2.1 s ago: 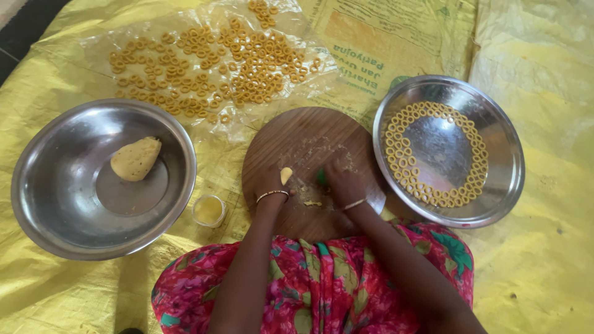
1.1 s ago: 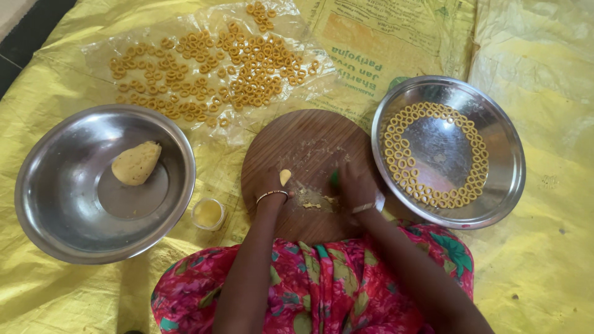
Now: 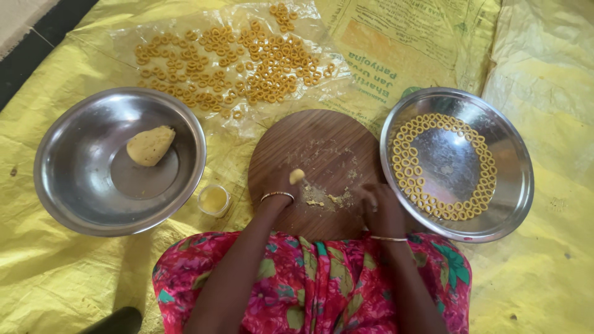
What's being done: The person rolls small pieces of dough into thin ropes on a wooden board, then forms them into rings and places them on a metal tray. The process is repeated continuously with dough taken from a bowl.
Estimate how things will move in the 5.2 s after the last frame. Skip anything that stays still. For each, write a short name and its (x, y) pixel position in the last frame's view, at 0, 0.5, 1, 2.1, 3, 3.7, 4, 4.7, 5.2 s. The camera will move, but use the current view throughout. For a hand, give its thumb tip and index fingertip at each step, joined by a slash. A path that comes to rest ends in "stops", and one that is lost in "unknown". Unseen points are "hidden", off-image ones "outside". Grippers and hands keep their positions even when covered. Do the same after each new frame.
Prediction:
green jar lid: (367, 203) (373, 215) stops
yellow dough rope: (296, 175) (320, 200) (293, 168) (320, 179) (324, 177) (344, 188) (339, 151) (341, 195) (336, 173)
left hand: (304, 189)/(291, 173) (297, 175)/(292, 163) (277, 159)/(276, 153) (284, 161)/(282, 155) (284, 153)/(282, 149) (284, 157)/(283, 151) (281, 197)/(273, 175) stops
right hand: (364, 198)/(366, 187) (308, 226)/(316, 197) (272, 143)/(272, 116) (305, 179)/(309, 154) (291, 179)/(295, 153) (340, 194)/(348, 173) (327, 125)/(334, 104) (326, 222)/(332, 193) (306, 154)/(322, 131)

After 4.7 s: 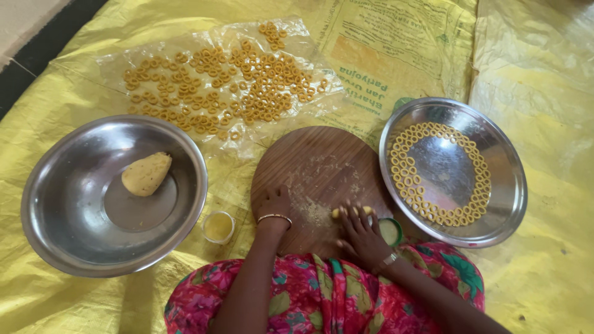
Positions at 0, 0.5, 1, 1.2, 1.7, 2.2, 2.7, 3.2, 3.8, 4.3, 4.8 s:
yellow dough rope: (352, 212) (344, 188) (332, 210) (332, 212) (331, 202) (355, 190) (350, 192) (339, 206) (342, 198) stops
left hand: (286, 216)/(282, 193) (286, 216)/(282, 191) (304, 201)/(303, 190) (326, 217)/(328, 200) (333, 203)/(326, 197) (288, 160)/(280, 149) (301, 171)/(289, 146) (303, 166)/(288, 142) (289, 158)/(279, 146) (287, 180)/(280, 167) (289, 176)/(284, 164)
right hand: (339, 240)/(343, 209) (312, 171)/(327, 147) (344, 217)/(344, 200) (334, 220)/(332, 205) (333, 209)/(334, 200) (358, 195)/(360, 180) (350, 200)/(350, 185) (334, 228)/(329, 205) (311, 177)/(325, 152) (357, 189)/(353, 176) (317, 152)/(327, 129)

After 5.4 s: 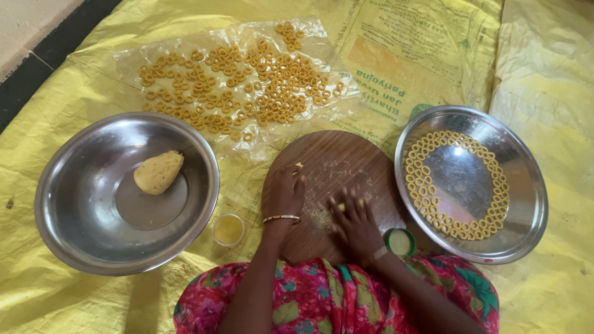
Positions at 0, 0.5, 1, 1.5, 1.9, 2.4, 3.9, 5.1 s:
yellow dough rope: (349, 205) (340, 195) (341, 205) (337, 198) (341, 212) (335, 186) (339, 188) (334, 199)
short yellow dough piece: (297, 167) (297, 170) (296, 168) (297, 169) (298, 168) (297, 169) (316, 152) (323, 148)
left hand: (303, 179)/(298, 169) (301, 181)/(296, 174) (302, 181)/(297, 173) (300, 183)/(295, 176) (302, 181)/(297, 175) (300, 181)/(295, 175) (307, 154)/(310, 153) (286, 177)/(285, 167)
right hand: (333, 228)/(333, 200) (316, 199)/(324, 171) (339, 218)/(346, 191) (325, 207)/(343, 177) (345, 239)/(359, 208) (325, 183)/(342, 156) (305, 187)/(322, 158) (297, 221)/(304, 189)

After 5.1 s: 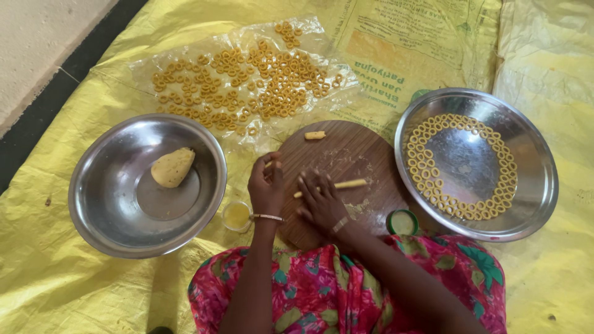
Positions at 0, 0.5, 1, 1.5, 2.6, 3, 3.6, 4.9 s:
yellow dough rope: (330, 186) (328, 204) (323, 179) (322, 198) (330, 198) (331, 197) (350, 185) (332, 191)
tapered yellow dough rope: hidden hidden hidden hidden hidden hidden (313, 185) (343, 138)
left hand: (278, 164)/(277, 156) (282, 160)/(282, 154) (283, 158)/(283, 153) (282, 156)/(282, 152) (326, 203)/(326, 191) (338, 201)/(329, 195) (316, 184)/(312, 183) (317, 182)/(317, 161)
right hand: (296, 209)/(301, 178) (296, 247)/(298, 211) (284, 196)/(287, 171) (333, 217)/(342, 188) (335, 207)/(332, 196) (338, 203)/(336, 193) (352, 188)/(350, 182) (357, 192)/(355, 181)

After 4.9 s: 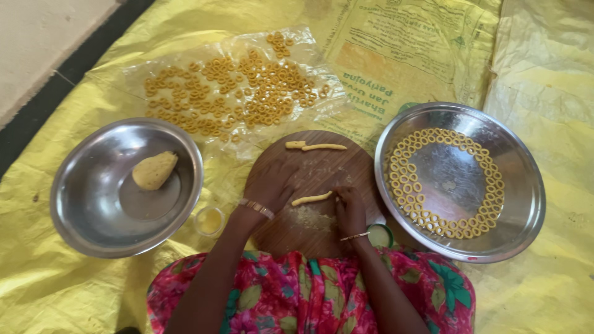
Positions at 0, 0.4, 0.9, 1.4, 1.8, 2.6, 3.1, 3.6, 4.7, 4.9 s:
yellow dough rope: (314, 198) (315, 196) (315, 191) (316, 204) (308, 182) (321, 191) (324, 197) (324, 202) (322, 190) (322, 185)
left hand: (293, 188)/(295, 167) (281, 198)/(281, 180) (284, 192)/(285, 178) (281, 192)/(283, 180) (281, 190)/(283, 180) (283, 192)/(283, 182) stops
right hand: (339, 199)/(337, 188) (332, 211)/(328, 190) (309, 206)/(322, 178) (320, 235)/(326, 205) (294, 186)/(307, 157) (322, 193)/(320, 186) (327, 211)/(337, 183) (328, 229)/(340, 196) (307, 204)/(318, 173) (303, 193)/(320, 163)

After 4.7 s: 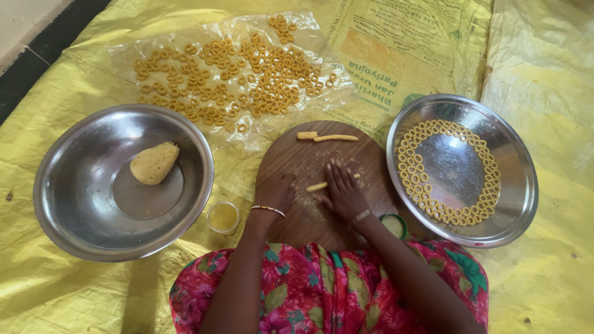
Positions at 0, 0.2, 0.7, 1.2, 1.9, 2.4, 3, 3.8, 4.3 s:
yellow dough rope: (332, 183) (331, 177) (330, 183) (332, 196) (330, 198) (327, 180) (321, 178) (320, 185) (320, 197)
left hand: (293, 188)/(293, 179) (293, 187)/(294, 178) (294, 187)/(295, 177) (296, 184)/(295, 175) (290, 177)/(286, 166) (286, 174)/(282, 165) stops
right hand: (317, 196)/(329, 164) (311, 185)/(329, 155) (308, 201)/(322, 168) (307, 236)/(320, 198) (311, 233)/(314, 201) (288, 197)/(293, 168) (282, 197)/(286, 169) (282, 211)/(287, 182) (292, 223)/(288, 198)

